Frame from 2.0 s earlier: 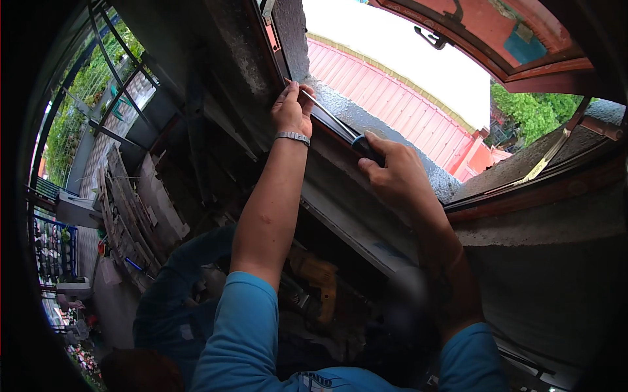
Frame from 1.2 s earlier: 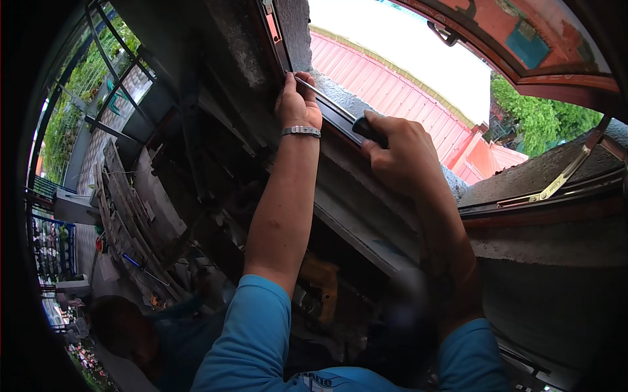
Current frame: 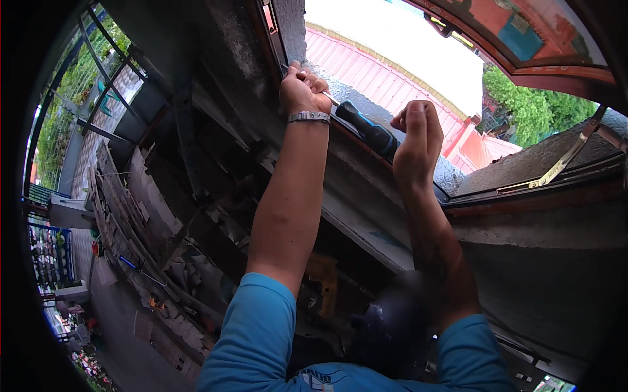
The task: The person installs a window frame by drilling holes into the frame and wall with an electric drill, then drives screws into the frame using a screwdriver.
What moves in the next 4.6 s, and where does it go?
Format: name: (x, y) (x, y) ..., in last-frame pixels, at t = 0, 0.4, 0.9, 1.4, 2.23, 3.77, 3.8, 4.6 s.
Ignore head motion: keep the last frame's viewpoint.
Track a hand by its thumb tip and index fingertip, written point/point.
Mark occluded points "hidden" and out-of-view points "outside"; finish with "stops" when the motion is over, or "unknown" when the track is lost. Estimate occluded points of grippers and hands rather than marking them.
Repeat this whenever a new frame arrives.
black and blue handled screwdriver: (345, 111) (344, 114) (344, 109) (350, 110) (357, 107) (354, 117) (355, 118) (360, 111)
left hand: (288, 67)/(297, 65) (288, 67)/(296, 64) (289, 62)/(296, 64) (296, 61)/(301, 64) (301, 64)/(308, 58) (303, 76)/(308, 68) (305, 76)/(310, 66) (305, 75)/(300, 68)
right hand: (443, 108)/(414, 116) (379, 131)/(381, 129) (377, 125)/(368, 127) (388, 122)/(388, 115) (379, 125)/(380, 110) (367, 126)/(370, 115) (368, 125)/(370, 116) (375, 125)/(380, 117)

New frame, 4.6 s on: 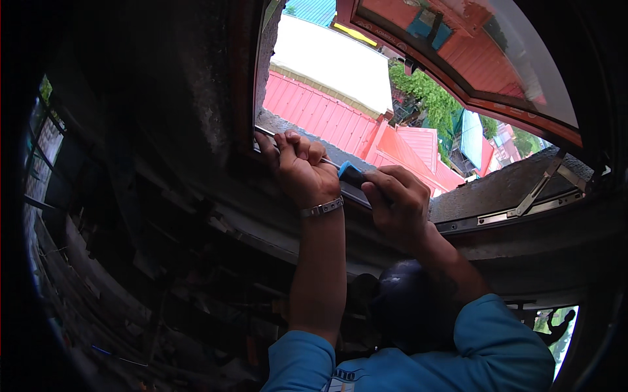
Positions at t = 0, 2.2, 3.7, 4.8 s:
black and blue handled screwdriver: (347, 172) (335, 176) (319, 182) (341, 267)
left hand: (276, 134)/(261, 123) (252, 128)/(264, 134) (250, 130)/(268, 123) (285, 272)/(285, 272)
right hand: (367, 186)/(370, 176) (359, 185)/(354, 175) (354, 180)/(341, 181) (344, 278)/(336, 275)

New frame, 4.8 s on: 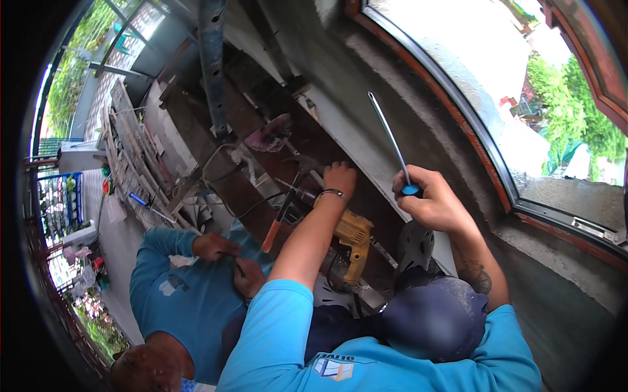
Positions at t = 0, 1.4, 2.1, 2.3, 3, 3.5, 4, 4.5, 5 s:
left hand: (350, 177)/(350, 177) (245, 23)/(253, 22) (239, 29)/(250, 28) (246, 34)/(258, 33) outside unknown

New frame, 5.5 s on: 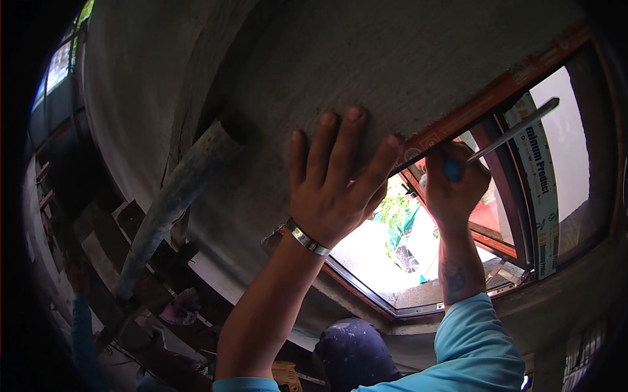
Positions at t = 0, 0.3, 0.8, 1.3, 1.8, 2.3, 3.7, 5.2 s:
black and blue handled screwdriver: (457, 168) (456, 166) (444, 157) (492, 243) (473, 225) (481, 251) (453, 210) (418, 235)
left hand: (382, 172)/(393, 134) (380, 168)/(391, 131) (374, 167)/(377, 126) (365, 166)/(375, 130) (346, 164)/(348, 123) (340, 162)/(341, 124) (336, 163)/(329, 124) (411, 132)/(454, 64)
right hand: (432, 148)/(433, 146) (428, 146)/(428, 146) (420, 149)/(426, 148) (490, 251)/(493, 228) (473, 250)/(481, 234) (483, 250)/(481, 241) (451, 209)/(459, 213) (416, 258)/(421, 232)

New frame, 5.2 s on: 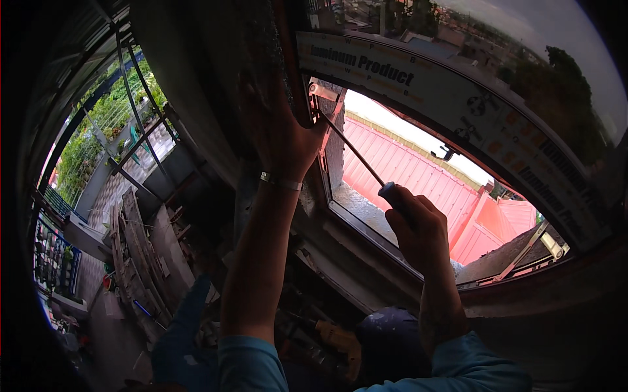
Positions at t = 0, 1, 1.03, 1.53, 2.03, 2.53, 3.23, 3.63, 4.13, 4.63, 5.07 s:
black and blue handled screwdriver: (390, 191) (397, 179) (398, 189) (388, 180) (388, 180) (422, 173) (438, 172) (426, 178) (406, 176) (392, 194) (396, 182)
left hand: (328, 111)/(276, 70) (335, 131)/(354, 121) (334, 131)/(353, 122) (338, 126)/(354, 121) (329, 124)/(345, 114) (359, 122)/(377, 110) (365, 116)/(378, 103) (353, 115)/(370, 106) (341, 120)/(351, 113) (323, 124)/(331, 113) (320, 123)/(330, 115)
right hand: (391, 215)/(396, 189) (416, 269)/(432, 231) (420, 313)/(455, 269) (428, 255)/(439, 252) (409, 258)/(424, 249) (455, 218)/(449, 203) (483, 181)/(464, 182) (472, 188)/(454, 194) (438, 208)/(443, 178) (425, 215)/(412, 217) (434, 226)/(431, 208)

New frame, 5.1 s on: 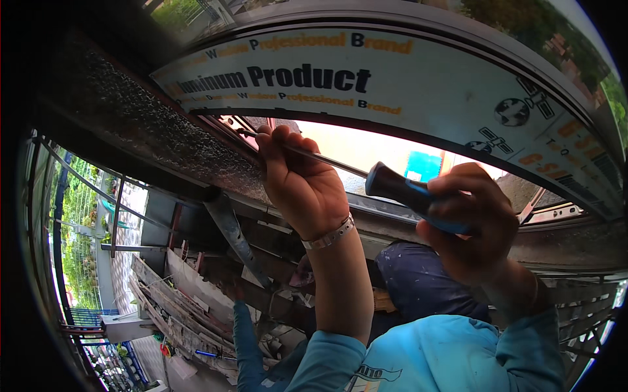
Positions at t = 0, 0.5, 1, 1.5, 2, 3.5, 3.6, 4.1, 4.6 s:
left hand: (256, 140)/(263, 124) (264, 128)/(261, 131) (257, 127)/(261, 134) (250, 134)/(259, 126) (245, 139)/(259, 130) (247, 129)/(237, 128) (250, 128)/(236, 127) (246, 140)/(255, 128) (247, 133)/(257, 123)
right hand: (441, 213)/(432, 201) (427, 244)/(413, 204) (445, 233)/(424, 204) (433, 240)/(422, 211) (438, 221)/(428, 189) (430, 235)/(435, 212) (426, 244)/(429, 218) (438, 226)/(434, 200) (436, 232)/(430, 198)

